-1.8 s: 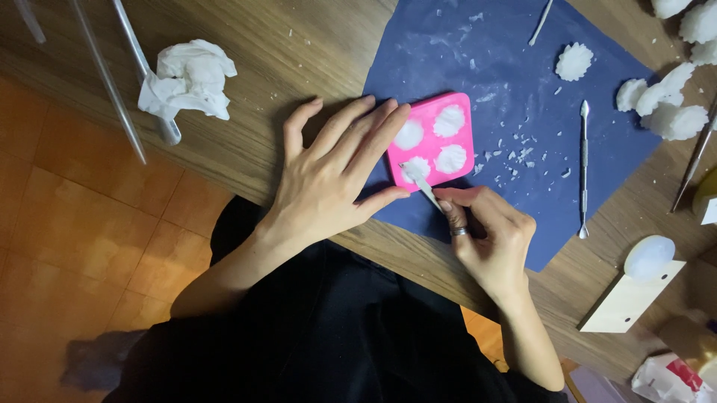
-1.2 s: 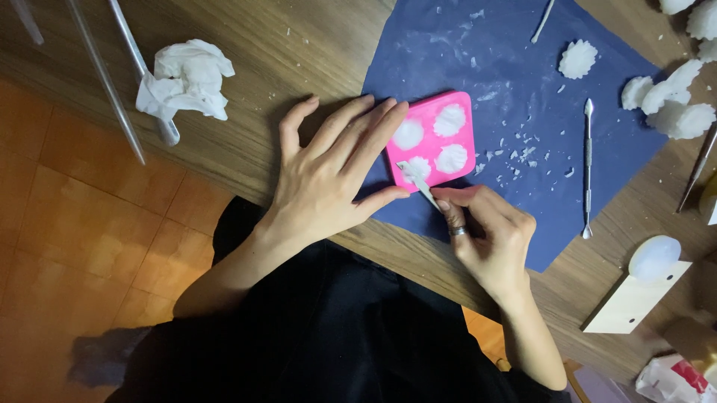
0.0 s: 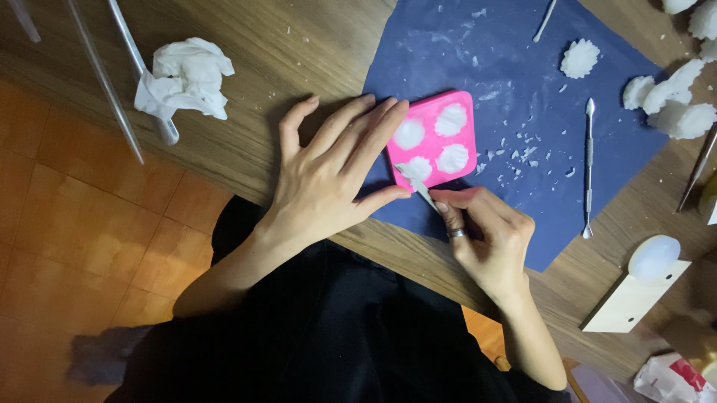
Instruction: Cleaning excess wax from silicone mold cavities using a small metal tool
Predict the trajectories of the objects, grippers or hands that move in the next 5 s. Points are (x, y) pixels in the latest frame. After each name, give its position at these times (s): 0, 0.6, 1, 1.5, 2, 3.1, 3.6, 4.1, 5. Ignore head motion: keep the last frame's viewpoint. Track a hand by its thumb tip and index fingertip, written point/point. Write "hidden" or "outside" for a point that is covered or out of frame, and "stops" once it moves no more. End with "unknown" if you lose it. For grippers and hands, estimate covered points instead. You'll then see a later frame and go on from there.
pink silicone mold: (431, 141) (431, 141) (432, 141) (425, 143) (425, 143) (425, 143) (425, 143) (425, 143) (427, 194)
flat metal scraping tool: (423, 190) (422, 191) (418, 192) (425, 231) (427, 237) (465, 206) (473, 195) (492, 196) (527, 175)
left hand: (420, 185)/(400, 105) (420, 187)/(399, 105) (419, 187)/(401, 107) (417, 226)/(414, 211) (422, 219)/(420, 224) unknown
right hand: (444, 201)/(434, 201) (445, 201)/(432, 201) (440, 200)/(428, 201) (439, 234)/(429, 231) (445, 244)/(434, 239) (487, 220)/(482, 210) (490, 211)/(482, 198) (514, 214)/(503, 207) (541, 194)/(530, 190)

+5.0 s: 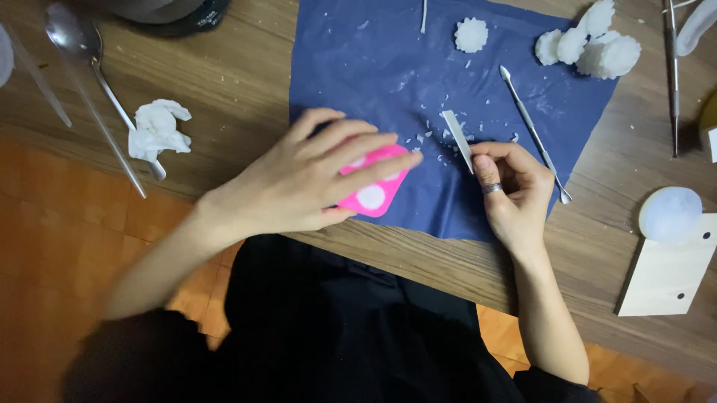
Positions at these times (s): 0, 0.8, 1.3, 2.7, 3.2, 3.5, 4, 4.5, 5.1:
flat metal scraping tool: (460, 140) (461, 131) (410, 142) (393, 141) (381, 138) (391, 141) (389, 141) (388, 142) (396, 132)
left hand: (357, 205)/(411, 156) (372, 244)/(365, 188) (370, 236)/(358, 174) (371, 205)/(359, 160) stops
right hand: (477, 154)/(470, 154) (477, 147)/(471, 142) (434, 147)/(431, 154) (420, 139)/(417, 148) (407, 137)/(407, 144) (418, 140)/(416, 146) (416, 142)/(416, 149) (415, 140)/(414, 148) (423, 130)/(422, 136)

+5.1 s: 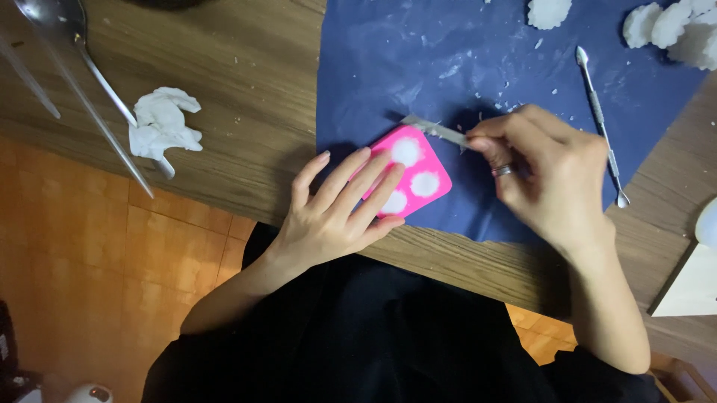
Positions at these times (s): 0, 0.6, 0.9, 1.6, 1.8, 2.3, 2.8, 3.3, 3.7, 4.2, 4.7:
flat metal scraping tool: (444, 132) (430, 139) (427, 139) (430, 141) (430, 139) (429, 143) (429, 144) (422, 142) stops
right hand: (477, 132)/(476, 139) (468, 141)/(463, 148) (465, 138)/(458, 147) (464, 141)/(461, 148) (464, 142)/(461, 151) (460, 147)/(460, 157) (459, 148)/(458, 155) (462, 145)/(453, 152) (460, 144)/(454, 152) (459, 147)/(458, 156) (456, 146)/(452, 153)

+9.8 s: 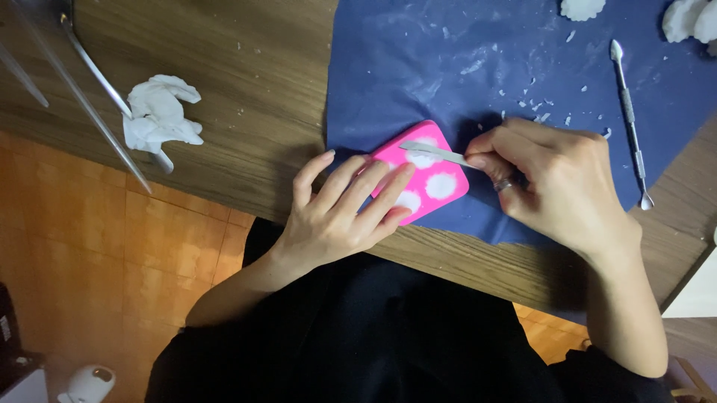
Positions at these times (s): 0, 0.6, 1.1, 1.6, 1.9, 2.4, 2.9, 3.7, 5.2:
flat metal scraping tool: (444, 153) (443, 155) (435, 153) (435, 154) (447, 159) (444, 158) (445, 159) (440, 160) (452, 173)
left hand: (413, 203)/(407, 167) (413, 202)/(407, 166) (413, 203)/(407, 166) (413, 202)/(407, 166) (413, 203)/(406, 166) (411, 203)/(405, 166) (414, 213)/(389, 157) (419, 223)/(413, 173) (426, 157)/(425, 153)
right hand: (492, 150)/(474, 157) (493, 152)/(474, 157) (497, 152)/(468, 154) (503, 154)/(470, 154) (492, 153)/(478, 159) (490, 150)/(477, 158) (495, 152)/(478, 161) (508, 159)/(477, 160) (504, 169)/(489, 173)

